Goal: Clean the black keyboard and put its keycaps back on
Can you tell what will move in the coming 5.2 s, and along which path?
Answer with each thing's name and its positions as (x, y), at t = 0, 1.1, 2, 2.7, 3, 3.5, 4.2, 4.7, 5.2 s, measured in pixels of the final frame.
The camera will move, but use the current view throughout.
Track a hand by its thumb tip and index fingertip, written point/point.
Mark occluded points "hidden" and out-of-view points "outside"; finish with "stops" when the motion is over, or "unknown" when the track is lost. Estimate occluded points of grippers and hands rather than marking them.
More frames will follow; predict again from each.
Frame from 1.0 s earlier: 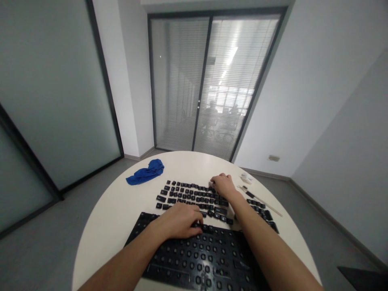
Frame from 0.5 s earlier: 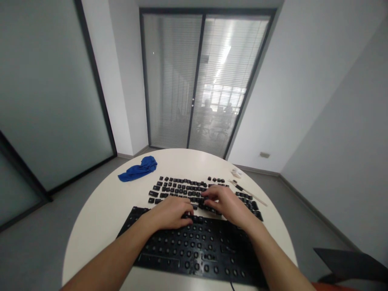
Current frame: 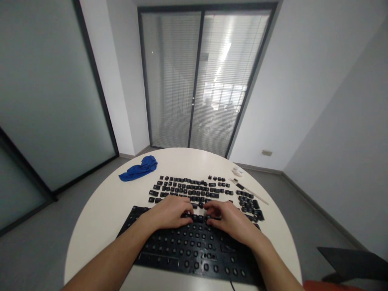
black keycap: (210, 178) (210, 178) (210, 178) (210, 178) (210, 178) (210, 178) (207, 173) (212, 206) (211, 218)
right hand: (210, 222)/(203, 209) (207, 223)/(206, 220) (206, 223)/(205, 219) (207, 225)/(205, 219) (208, 222)/(205, 217) (214, 178)/(212, 176) (210, 175)/(207, 173) (216, 209)/(211, 205) (217, 223)/(210, 219)

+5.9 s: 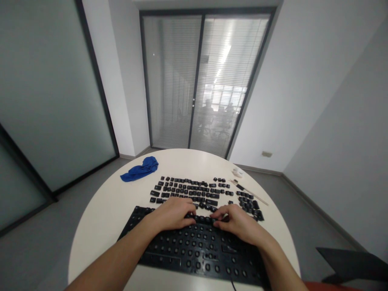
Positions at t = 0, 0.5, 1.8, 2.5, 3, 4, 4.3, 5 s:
right hand: (216, 224)/(211, 220) (215, 224)/(212, 220) (238, 214)/(234, 216) (233, 185)/(231, 185) (228, 183)/(226, 183) (244, 181)/(242, 178) (243, 181)/(240, 178) (217, 178)/(214, 176)

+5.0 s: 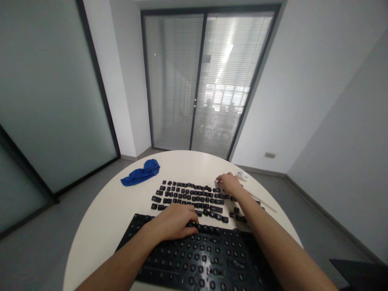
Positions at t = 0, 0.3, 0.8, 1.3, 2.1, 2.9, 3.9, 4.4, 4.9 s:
black keycap: (217, 181) (216, 181) (214, 185) (223, 225) (224, 231) stops
right hand: (221, 183)/(217, 180) (218, 182)/(217, 180) (218, 186)/(212, 184) (225, 229)/(223, 227) (224, 235)/(224, 233) (225, 236)/(224, 232) (231, 201)/(228, 202) (227, 183)/(223, 180) (223, 183)/(219, 180)

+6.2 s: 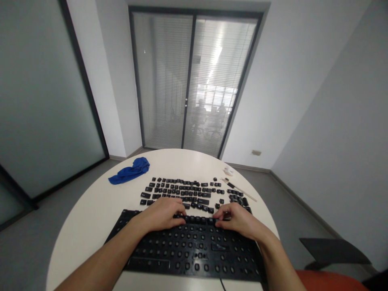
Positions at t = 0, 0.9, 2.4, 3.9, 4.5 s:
black keycap: (215, 179) (215, 179) (215, 177) (221, 221) (221, 221)
right hand: (216, 224)/(214, 221) (216, 226)/(215, 224) (213, 179)/(213, 176) (225, 223)/(220, 223) (224, 223)/(221, 222)

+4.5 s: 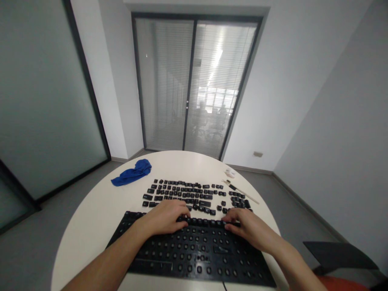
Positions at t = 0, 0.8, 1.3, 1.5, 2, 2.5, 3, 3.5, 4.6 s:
black keyboard: (186, 247) (196, 250) (206, 251) stops
black keycap: (223, 223) (233, 228) hidden hidden hidden hidden hidden hidden hidden
black keycap: (156, 181) (156, 181) (156, 181) (156, 181) (156, 181) (156, 180) (155, 176) (144, 216) (144, 216)
left hand: (186, 224)/(189, 220) (188, 225)/(192, 221) (168, 186)/(169, 186) (154, 178)/(156, 176) (152, 179)/(154, 176) (157, 181)/(156, 179) (157, 177)/(156, 176) (143, 219)/(146, 218) (144, 218)/(143, 223)
right hand: (227, 225)/(223, 224) (239, 230)/(234, 231) (245, 230)/(237, 224) (228, 220)/(222, 215) (195, 223)/(189, 221) stops

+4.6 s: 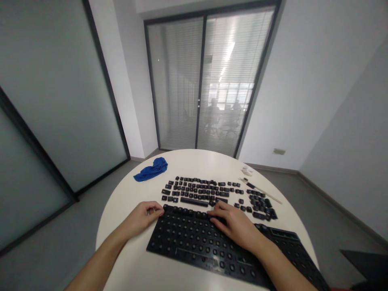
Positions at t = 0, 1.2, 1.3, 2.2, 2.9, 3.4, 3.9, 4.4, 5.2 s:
black keycap: (177, 179) (177, 179) (177, 179) (177, 179) (177, 179) (177, 175) (169, 183) (167, 212) (169, 210)
left hand: (164, 211)/(164, 215) (164, 211)/(163, 213) (163, 211)/(162, 214) (160, 199)/(160, 203) (158, 185)/(160, 183) (158, 185)/(161, 182) (157, 183)/(160, 181) (168, 201)/(166, 206) (168, 207)/(169, 209)
right hand: (214, 219)/(206, 215) (169, 220)/(162, 212) (168, 220)/(162, 212) (167, 219)/(162, 218) (181, 183)/(179, 184) (177, 174)/(178, 173) (171, 182)/(170, 181) (169, 216)/(166, 213) (173, 212)/(170, 209)

